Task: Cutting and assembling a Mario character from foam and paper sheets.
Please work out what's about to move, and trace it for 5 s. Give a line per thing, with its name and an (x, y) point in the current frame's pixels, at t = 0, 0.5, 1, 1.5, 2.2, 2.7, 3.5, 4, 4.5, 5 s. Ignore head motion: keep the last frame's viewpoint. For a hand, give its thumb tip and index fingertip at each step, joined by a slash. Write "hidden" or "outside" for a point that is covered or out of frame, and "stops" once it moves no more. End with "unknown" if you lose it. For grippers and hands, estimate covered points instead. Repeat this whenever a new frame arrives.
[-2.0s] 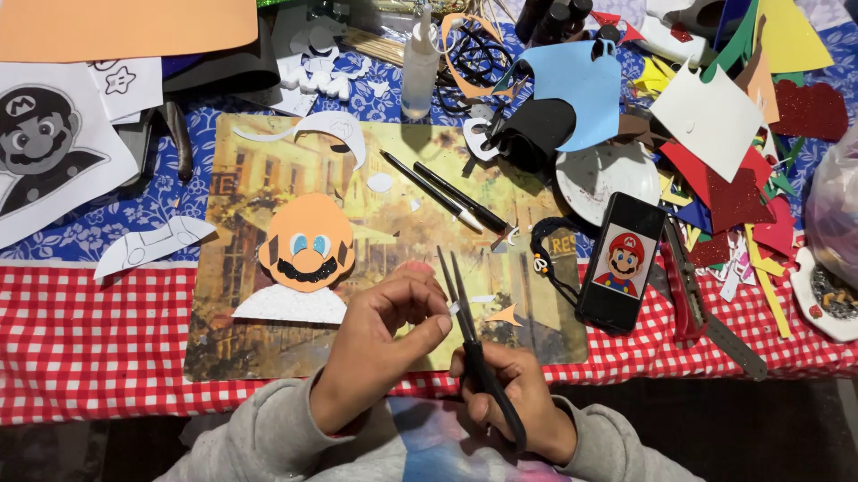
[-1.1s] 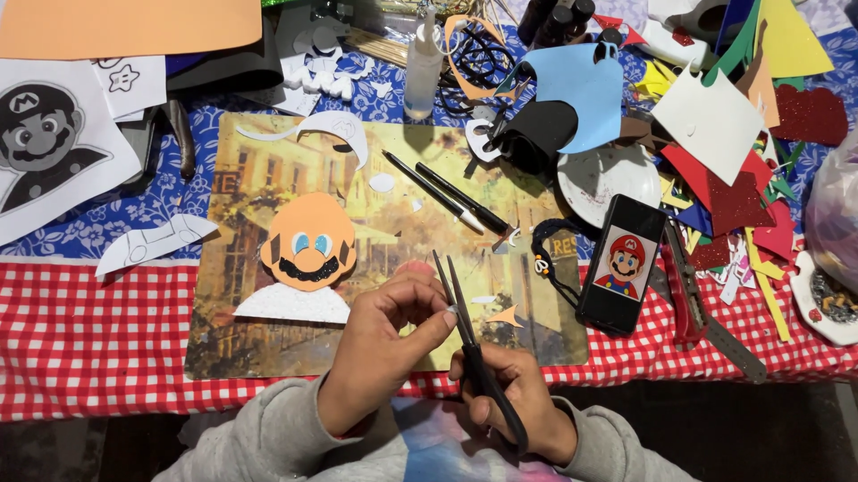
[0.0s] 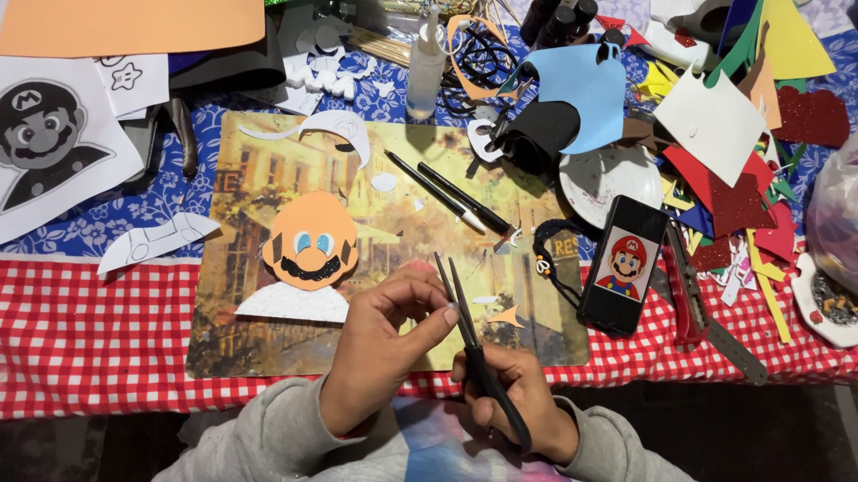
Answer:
black-handled scissors: (472, 347) (471, 346) (474, 343) (471, 347) (470, 348) (469, 350) (516, 315) (509, 293) (468, 262) (454, 255)
tiny white paper template: (453, 307) (452, 310) (455, 305) (451, 307) (448, 308) (445, 309) (437, 303) (415, 304) hidden hidden
left hand: (451, 318)/(447, 315) (449, 319)/(444, 320) (456, 318)/(452, 314) (451, 317)/(446, 316) (448, 319)/(442, 318) (444, 317)/(440, 320) (434, 311)/(431, 312) (415, 312)/(407, 309) (360, 331)/(352, 322) (339, 315)/(333, 309)
right hand: (483, 411)/(461, 379) (481, 410)/(462, 379) (480, 409)/(463, 375) (480, 412)/(460, 374) (475, 413)/(461, 380) (469, 414)/(463, 382) (494, 361)/(497, 330) (523, 354)/(530, 282) (491, 308)/(495, 259) (427, 175)/(413, 165)

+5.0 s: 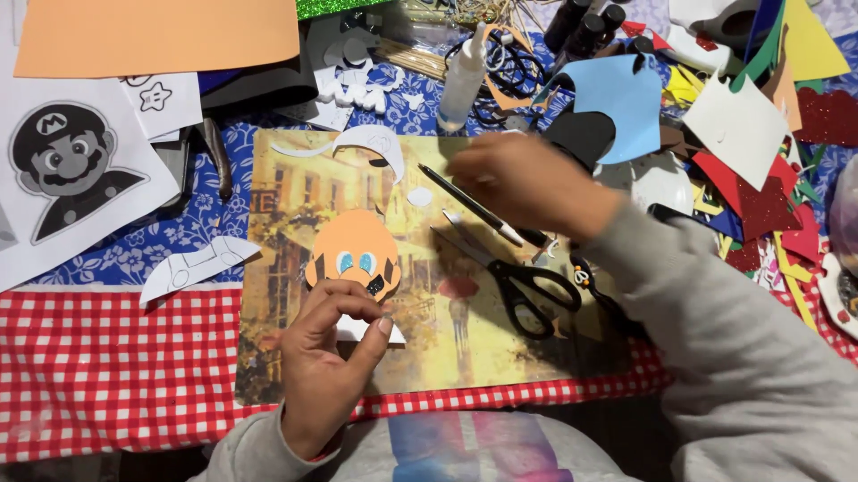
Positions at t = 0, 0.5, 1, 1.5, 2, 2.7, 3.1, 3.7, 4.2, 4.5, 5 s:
tiny white paper template: hidden hidden hidden hidden hidden hidden (479, 325) (487, 339) (495, 352) stops
small black foam piece: (378, 162) hidden hidden hidden hidden (482, 312) (477, 332) (485, 343) (496, 360) stops
left hand: (387, 326)/(382, 320) (390, 319)/(383, 315) (389, 321)/(381, 315) (385, 321)/(380, 314) (387, 323)/(381, 316) (448, 334)/(443, 323) (467, 340)/(470, 324) (465, 371)/(485, 353) (465, 352)/(467, 337) (477, 355)/(484, 356) (481, 360)/(485, 360)
right hand: (465, 183)/(451, 173) (372, 171)/(378, 159) (372, 168)/(373, 162) (384, 178)/(388, 167) (374, 181)/(373, 166) (484, 305)/(472, 304) (484, 317)/(471, 316) (493, 340)/(479, 339) (507, 347)/(493, 340) (504, 351)/(489, 346) (503, 351)/(483, 347)

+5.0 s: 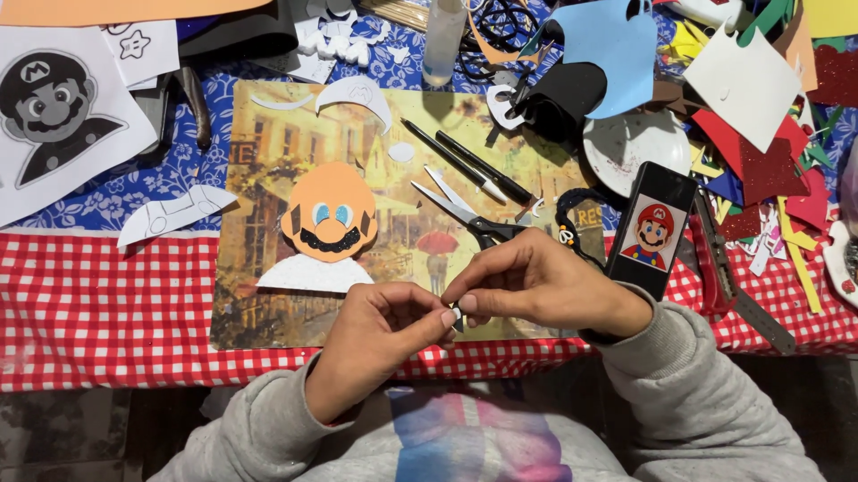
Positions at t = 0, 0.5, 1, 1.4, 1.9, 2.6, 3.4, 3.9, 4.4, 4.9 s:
tiny white paper template: (456, 313) (454, 314) (443, 310) (451, 312) (458, 301) (438, 303) stops
small black foam piece: (457, 319) (456, 317) (446, 311) (452, 312) (458, 299) (438, 302) stops
black pen with white cap: (453, 161) (453, 161) (453, 161) (453, 161) (453, 161) (453, 161) (453, 161) (449, 174) (509, 248) (536, 294)
left hand: (446, 317)/(453, 318) (445, 318)/(447, 317) (437, 314)/(441, 315) (443, 315)/(444, 317) (435, 308)/(440, 304) (429, 343)/(435, 310) (413, 341)/(433, 307) stops
right hand: (466, 308)/(449, 304) (466, 306)/(448, 297) (507, 278)/(504, 264) (467, 312)/(460, 305) (465, 303)/(465, 305) (448, 310)/(453, 312) (501, 271)/(498, 260) (463, 197)/(478, 187) (541, 266)/(517, 245) (484, 304)/(483, 287)

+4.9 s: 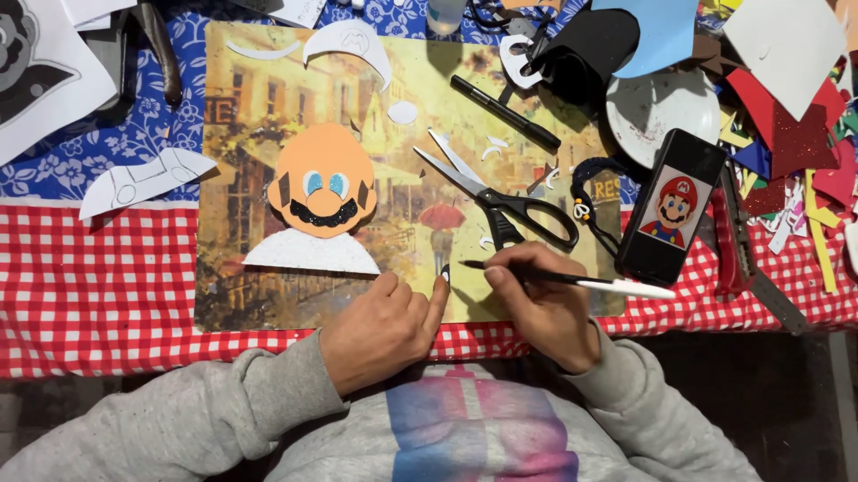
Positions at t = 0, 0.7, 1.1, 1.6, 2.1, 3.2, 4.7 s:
black pen with white cap: (566, 278) (532, 288) stops
left hand: (412, 318)/(439, 275) (413, 317)/(440, 276) (414, 319)/(439, 276) (413, 321)/(439, 276) (414, 321)/(438, 277) (411, 319)/(438, 275) (433, 312)/(438, 280)
right hand: (494, 275)/(493, 256) (469, 284)/(471, 273) (470, 283)/(471, 272) (474, 284)/(474, 273) (472, 284)/(473, 273) stops

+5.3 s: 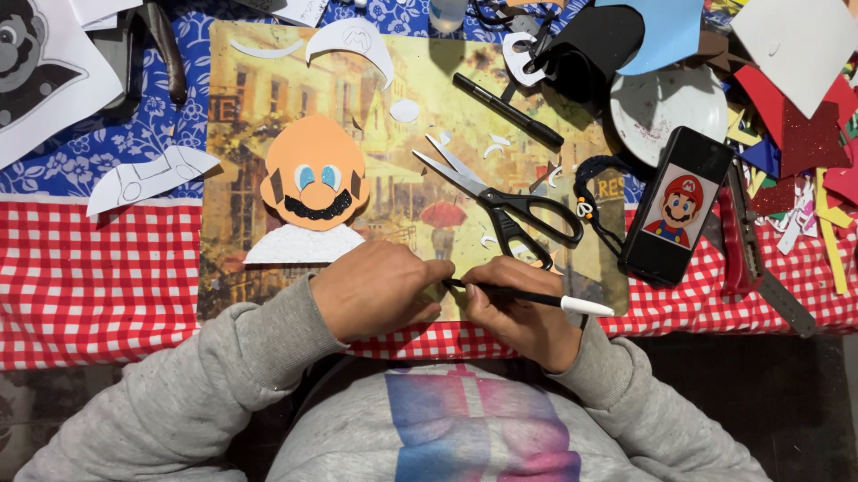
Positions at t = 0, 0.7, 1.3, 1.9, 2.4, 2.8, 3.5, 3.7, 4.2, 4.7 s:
tiny white paper template: hidden hidden (448, 278) hidden hidden hidden hidden (414, 289) stops
small black foam piece: hidden (449, 270) (450, 273) (453, 278) (451, 282) (449, 288) (459, 290) stops
black pen with white cap: (528, 296) (577, 284) (527, 305) (479, 327) (473, 316) (485, 309) (509, 304) (482, 303) (574, 332) (508, 332)
left hand: (436, 308)/(436, 280) (431, 299)/(430, 286) (415, 324)/(443, 279) (408, 317)/(422, 282) (425, 299)/(419, 299) (441, 303)/(432, 287) (452, 316)/(442, 308) (445, 341)/(448, 308) (451, 344)/(452, 309) (453, 347)/(453, 309)
right hand: (471, 293)/(470, 282) (503, 280)/(501, 274) (494, 282)/(478, 263) (481, 311)/(464, 273) (467, 290)/(468, 266) (468, 294)/(472, 271) (479, 289)/(489, 262) (470, 296)/(474, 273) (515, 296)/(497, 284) (472, 298)/(468, 278)

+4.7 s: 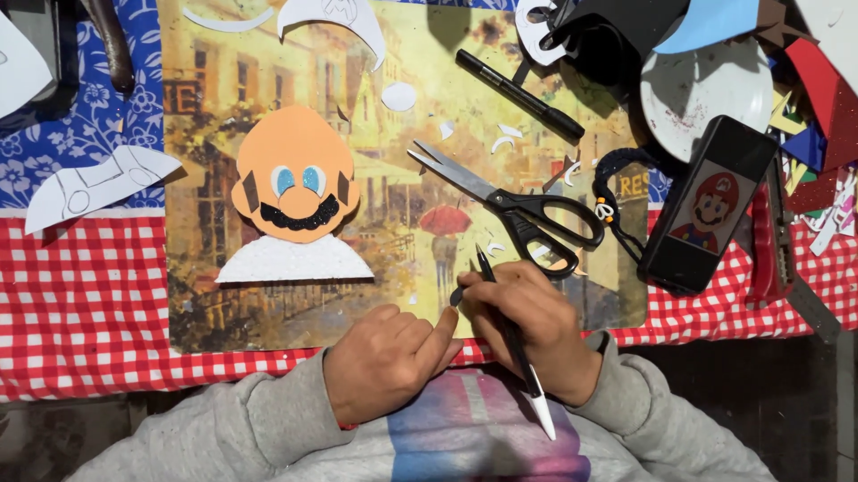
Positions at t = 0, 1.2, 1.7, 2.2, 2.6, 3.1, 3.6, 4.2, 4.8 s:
small black foam piece: (457, 295) (460, 301) (459, 300) (460, 300) (461, 300) (456, 291) (461, 290) (474, 299) (461, 253)
black pen with white cap: (515, 343) (562, 351) (557, 357) (559, 358) (567, 356) (506, 331) (493, 326) (581, 329) (490, 245)
left hand: (454, 354)/(454, 314) (453, 359)/(453, 321) (453, 360)/(455, 323) (454, 359)/(456, 320) (452, 359)/(454, 321) (451, 351)/(449, 311) (456, 338)/(449, 310) (450, 310)/(439, 304) (453, 271)/(452, 279)
right hand: (475, 304)/(471, 284) (482, 327)/(485, 312) (477, 329)/(483, 313) (478, 328)/(484, 312) (486, 319)/(494, 306) (479, 292)/(474, 263) (477, 299)/(473, 269) (489, 293)/(497, 265) (488, 220)/(473, 202)

